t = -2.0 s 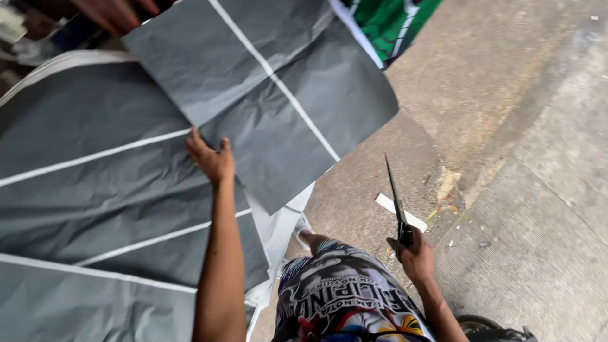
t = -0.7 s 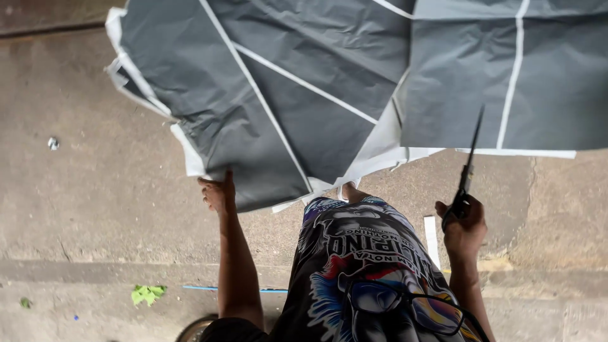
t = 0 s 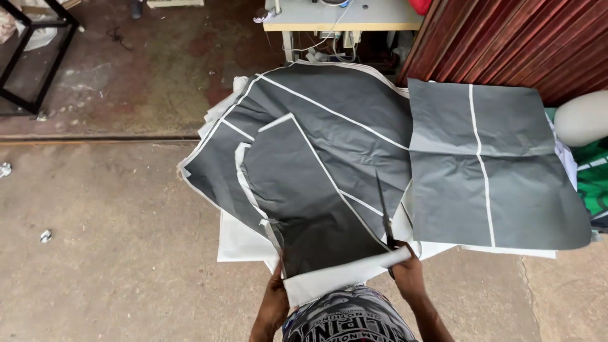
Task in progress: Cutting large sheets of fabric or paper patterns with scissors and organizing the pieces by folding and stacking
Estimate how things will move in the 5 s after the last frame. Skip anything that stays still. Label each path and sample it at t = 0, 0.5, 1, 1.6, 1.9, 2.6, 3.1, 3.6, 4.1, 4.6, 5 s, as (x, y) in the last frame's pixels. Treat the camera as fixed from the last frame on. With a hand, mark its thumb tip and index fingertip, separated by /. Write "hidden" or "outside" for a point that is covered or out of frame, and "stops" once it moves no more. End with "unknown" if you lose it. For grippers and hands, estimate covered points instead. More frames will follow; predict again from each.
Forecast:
large black scissors: (387, 226) (399, 238) (412, 253) (405, 206) (391, 224) (400, 216) (404, 227) (434, 237) (475, 249) (443, 222) (419, 193)
small gray panel with white backing: (309, 204) (351, 226) (342, 230) (335, 182) (330, 206) (329, 211) (336, 213) (346, 145) (416, 134) (434, 131) (434, 131)
large gray sheet with two white stripes: (347, 138) (347, 138) (347, 138) (347, 138) (347, 138) (347, 138) (347, 138) (347, 138) (347, 138) (347, 138) (325, 140)
right hand: (383, 256)/(390, 243) (384, 275)/(387, 269) (388, 278)/(389, 276) (395, 211)/(395, 215) (376, 240)/(378, 244) (380, 242)/(382, 239) (391, 258)/(394, 255) (427, 269)/(423, 266) (462, 276)/(458, 271) (431, 254)/(439, 236) (413, 217)/(423, 202)

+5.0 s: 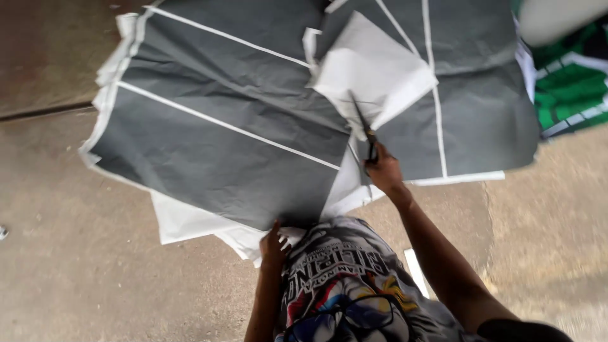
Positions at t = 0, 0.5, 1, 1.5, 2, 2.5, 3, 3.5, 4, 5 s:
large black scissors: (368, 133) (350, 139) (343, 131) (365, 114) (362, 114) (361, 115) (362, 126) (362, 115) (349, 84) (463, 132)
large gray sheet with two white stripes: (228, 100) (194, 127) (198, 125) (207, 122) (204, 117) (207, 113) (190, 111) (155, 104) (116, 153) (244, 130)
left hand: (275, 217)/(278, 225) (273, 224)/(276, 225) (260, 218)/(259, 229) (227, 225)/(235, 235) (245, 222)/(211, 215) (298, 236)/(284, 202) (230, 217)/(240, 196) (84, 229)/(98, 208) (35, 335)/(29, 300) (173, 233)/(171, 223)
right hand: (363, 161)/(374, 143) (347, 163)/(353, 154) (337, 154)/(348, 143) (355, 139)/(368, 130) (350, 137)/(365, 129) (351, 139)/(362, 132) (354, 147)/(363, 137) (358, 139)/(361, 134) (335, 114)/(347, 98) (451, 159)/(456, 144)

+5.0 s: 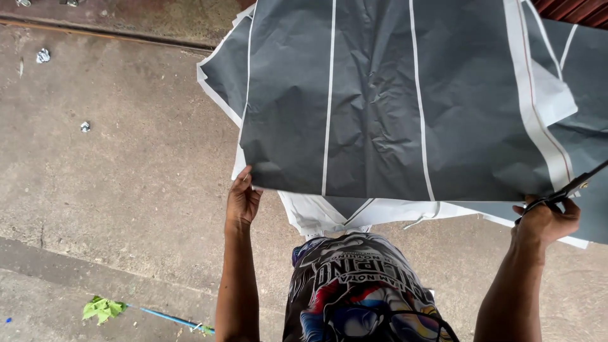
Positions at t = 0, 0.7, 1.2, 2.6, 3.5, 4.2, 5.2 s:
large black scissors: (573, 185) (562, 146) hidden (403, 240) (321, 277) (300, 269) (296, 251)
large gray sheet with two white stripes: (380, 100) (363, 103) (378, 97) (392, 130) (377, 164) stops
left hand: (251, 175)/(251, 167) (239, 203)/(238, 202) (274, 205)/(266, 185) (297, 222)/(291, 205) (288, 227)/(285, 217) (290, 238)/(281, 221) (293, 247)/(285, 229)
right hand: (547, 207)/(559, 195) (528, 170)/(548, 161) (538, 142)/(545, 140) (411, 262)/(406, 240) (329, 316)/(330, 303) (300, 300)/(301, 285) (299, 282)/(302, 270)

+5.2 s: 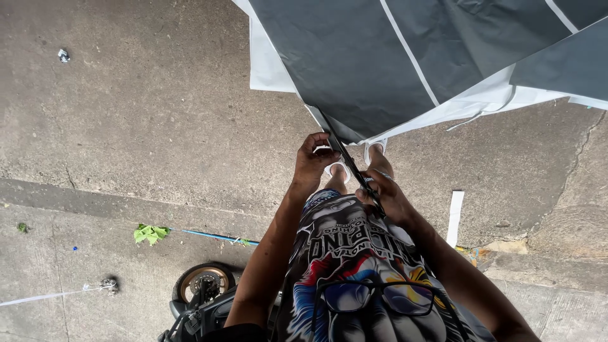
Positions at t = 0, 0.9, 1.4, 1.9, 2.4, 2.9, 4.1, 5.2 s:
large black scissors: (347, 159) (352, 153) (351, 146) (335, 124) (327, 106) (316, 90) (271, 22) outside
large gray sheet with two white stripes: (451, 38) (456, 40) (455, 28) (448, 18) (445, 14) (444, 9) outside outside
thin gray and white strip: hidden (339, 134) (333, 133) (319, 115) (321, 122) (310, 104) (301, 92) (297, 88)
left hand: (341, 155)/(329, 136) (322, 116)/(316, 108) (322, 112)/(318, 109) (320, 109)/(314, 107) (323, 110)/(318, 108) (323, 110)/(317, 107) (329, 118)/(325, 117) (331, 126)/(330, 123)
right hand: (355, 191)/(355, 178) (364, 188)/(362, 176) (365, 181)/(361, 171) (353, 154)/(350, 149) (340, 133)/(337, 134) (327, 117)/(327, 115) (281, 42)/(280, 44) outside

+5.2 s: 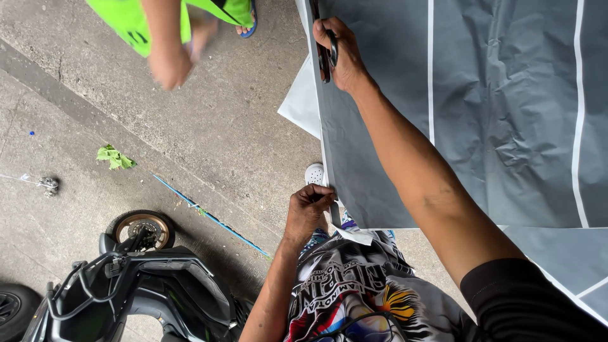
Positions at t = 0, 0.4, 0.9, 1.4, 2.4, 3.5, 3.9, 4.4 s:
large black scissors: (320, 38) (323, 28) (401, 148) (377, 198) outside outside outside outside
large gray sheet with two white stripes: (485, 105) (490, 107) (490, 107) (476, 106) (407, 99) (386, 100) (400, 95) (455, 83)
thin gray and white strip: (321, 138) (311, 119) (250, 31) outside hidden hidden hidden hidden
left hand: (333, 197)/(333, 194) (326, 190)/(325, 184) outside outside outside outside outside outside
right hand: (314, 21)/(316, 37) (319, 30)/(324, 46) (389, 179)/(396, 162) (344, 214)/(363, 211) outside outside outside outside

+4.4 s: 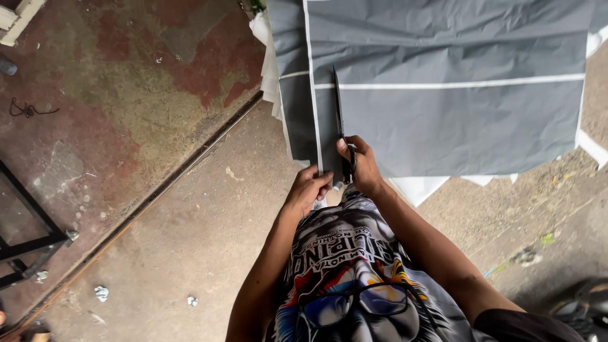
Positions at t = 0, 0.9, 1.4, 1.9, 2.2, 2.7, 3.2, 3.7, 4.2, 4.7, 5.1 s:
large black scissors: (341, 131) (331, 19) outside outside (356, 35) (473, 183) (544, 160) outside outside (586, 70) outside
large gray sheet with two white stripes: (456, 62) (466, 25) (477, 16) (455, 30) (455, 30) (452, 68) (388, 94) (388, 104) (362, 113) (388, 115) (393, 109)
wide gray strip with white edge: (326, 133) (328, 82) (326, 73) (283, 107) (224, 137) hidden hidden hidden hidden hidden hidden
left hand: (333, 173)/(332, 174) (345, 188)/(347, 186) (343, 200)/(342, 200) (314, 221)/(317, 220) (282, 220)/(285, 224) (359, 166)/(355, 174) (296, 214)/(289, 217) (493, 173)/(477, 159) (504, 158)/(515, 146) (539, 142)/(557, 127) (551, 115)/(569, 102)
right hand: (338, 139)/(337, 144) (325, 22)/(339, 44) outside outside (356, 45)/(361, 52) (464, 202)/(469, 196) (539, 184)/(538, 177) outside outside (572, 111)/(577, 88) outside

